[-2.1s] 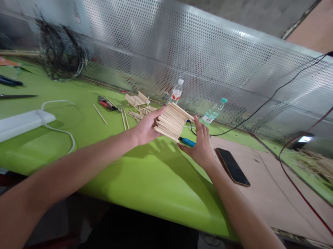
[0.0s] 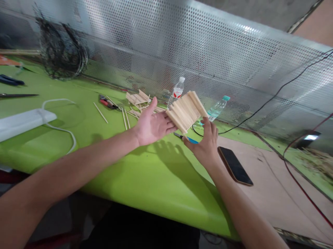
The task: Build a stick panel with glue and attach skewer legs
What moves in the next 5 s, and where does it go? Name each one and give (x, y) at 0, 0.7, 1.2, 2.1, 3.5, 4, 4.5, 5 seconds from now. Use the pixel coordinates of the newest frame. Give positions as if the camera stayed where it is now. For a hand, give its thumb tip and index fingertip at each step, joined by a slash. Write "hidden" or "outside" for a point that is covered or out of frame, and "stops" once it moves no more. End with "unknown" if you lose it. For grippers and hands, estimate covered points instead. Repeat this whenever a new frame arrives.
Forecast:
wooden stick panel with skewer legs: (186, 112) (166, 127) (190, 117) (217, 103) (180, 114) (176, 115) stops
left hand: (156, 97)/(182, 105) (155, 97)/(180, 104) (178, 117)/(184, 112) (174, 111)/(168, 103) (166, 110)/(167, 108) (179, 118)/(180, 119) (177, 119)/(181, 122) (177, 119)/(182, 122)
right hand: (185, 136)/(203, 115) (174, 145)/(183, 120) (182, 145)/(179, 127) (188, 133)/(190, 120) (182, 139)/(196, 116) stops

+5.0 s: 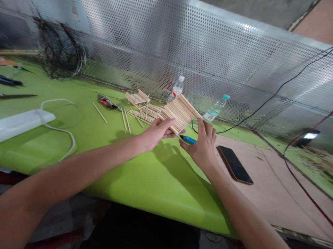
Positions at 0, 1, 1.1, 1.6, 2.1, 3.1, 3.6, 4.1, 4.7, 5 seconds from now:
wooden stick panel with skewer legs: (176, 114) (175, 116) (176, 116) (170, 125) (167, 137) (164, 144) (162, 143) (162, 144) (162, 144) (164, 148)
left hand: (177, 119)/(181, 121) (178, 118)/(177, 121) (179, 118)/(176, 122) (163, 118)/(165, 117) (160, 144)/(162, 144) (164, 148)/(167, 149) (165, 133)/(159, 139) (170, 135)/(156, 137) (165, 141)/(161, 143) (167, 156)/(172, 149)
right hand: (182, 139)/(198, 116) (180, 140)/(194, 118) (181, 140)/(194, 118) (179, 145)/(187, 124) (176, 154)/(181, 132) (172, 152)/(168, 152) (174, 153)/(170, 152) (173, 154)/(170, 154) (172, 154)/(169, 155) (174, 156)/(173, 156)

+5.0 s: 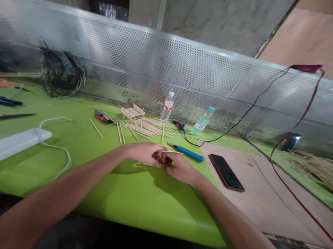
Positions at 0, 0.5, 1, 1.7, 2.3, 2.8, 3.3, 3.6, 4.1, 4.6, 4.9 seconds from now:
left hand: (160, 167)/(164, 160) (160, 167)/(167, 157) (162, 168)/(167, 159) (162, 167)/(168, 158) (162, 166)/(170, 154) (165, 166)/(170, 156) (164, 166)/(168, 158) (163, 165)/(167, 158) (162, 163)/(163, 157) (167, 160)/(162, 154) (164, 158)/(161, 152)
right hand: (167, 167)/(165, 167) (169, 166)/(165, 167) (169, 166)/(166, 165) (170, 166)/(167, 165) (170, 165)/(166, 164) (173, 166)/(169, 163) (172, 167)/(168, 161) (168, 165)/(166, 154) (166, 157)/(175, 147) (169, 161)/(168, 158) (169, 161)/(168, 161)

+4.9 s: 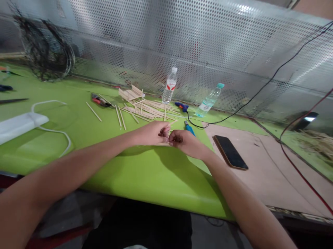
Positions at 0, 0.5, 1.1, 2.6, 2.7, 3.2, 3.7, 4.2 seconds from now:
left hand: (166, 140)/(163, 133) (149, 132)/(147, 126) (163, 145)/(166, 140) (156, 145)/(156, 144) (151, 144)/(153, 144) (153, 142)/(153, 140) (154, 143)/(157, 143) (158, 141)/(160, 143)
right hand: (172, 143)/(170, 143) (173, 144)/(168, 146) (174, 145)/(168, 147) (167, 147)/(165, 149) (170, 147)/(168, 149) (171, 147)/(170, 149) stops

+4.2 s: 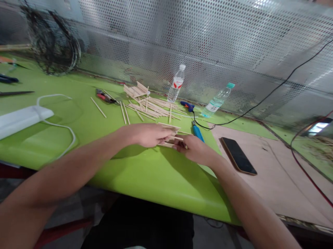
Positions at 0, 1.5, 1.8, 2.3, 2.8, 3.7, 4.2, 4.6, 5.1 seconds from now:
left hand: (164, 141)/(166, 143) (160, 139)/(160, 140) (161, 139)/(161, 139) (159, 140)/(160, 138) (159, 140)/(160, 138) (151, 136)/(151, 134) (143, 122)/(144, 121) (143, 123)/(143, 121) (140, 125)/(142, 121)

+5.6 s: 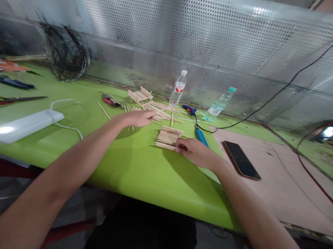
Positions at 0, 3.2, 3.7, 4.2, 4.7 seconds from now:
left hand: (151, 123)/(151, 122) (150, 114)/(151, 116) stops
right hand: (177, 149)/(180, 152) outside/(13, 213) unknown

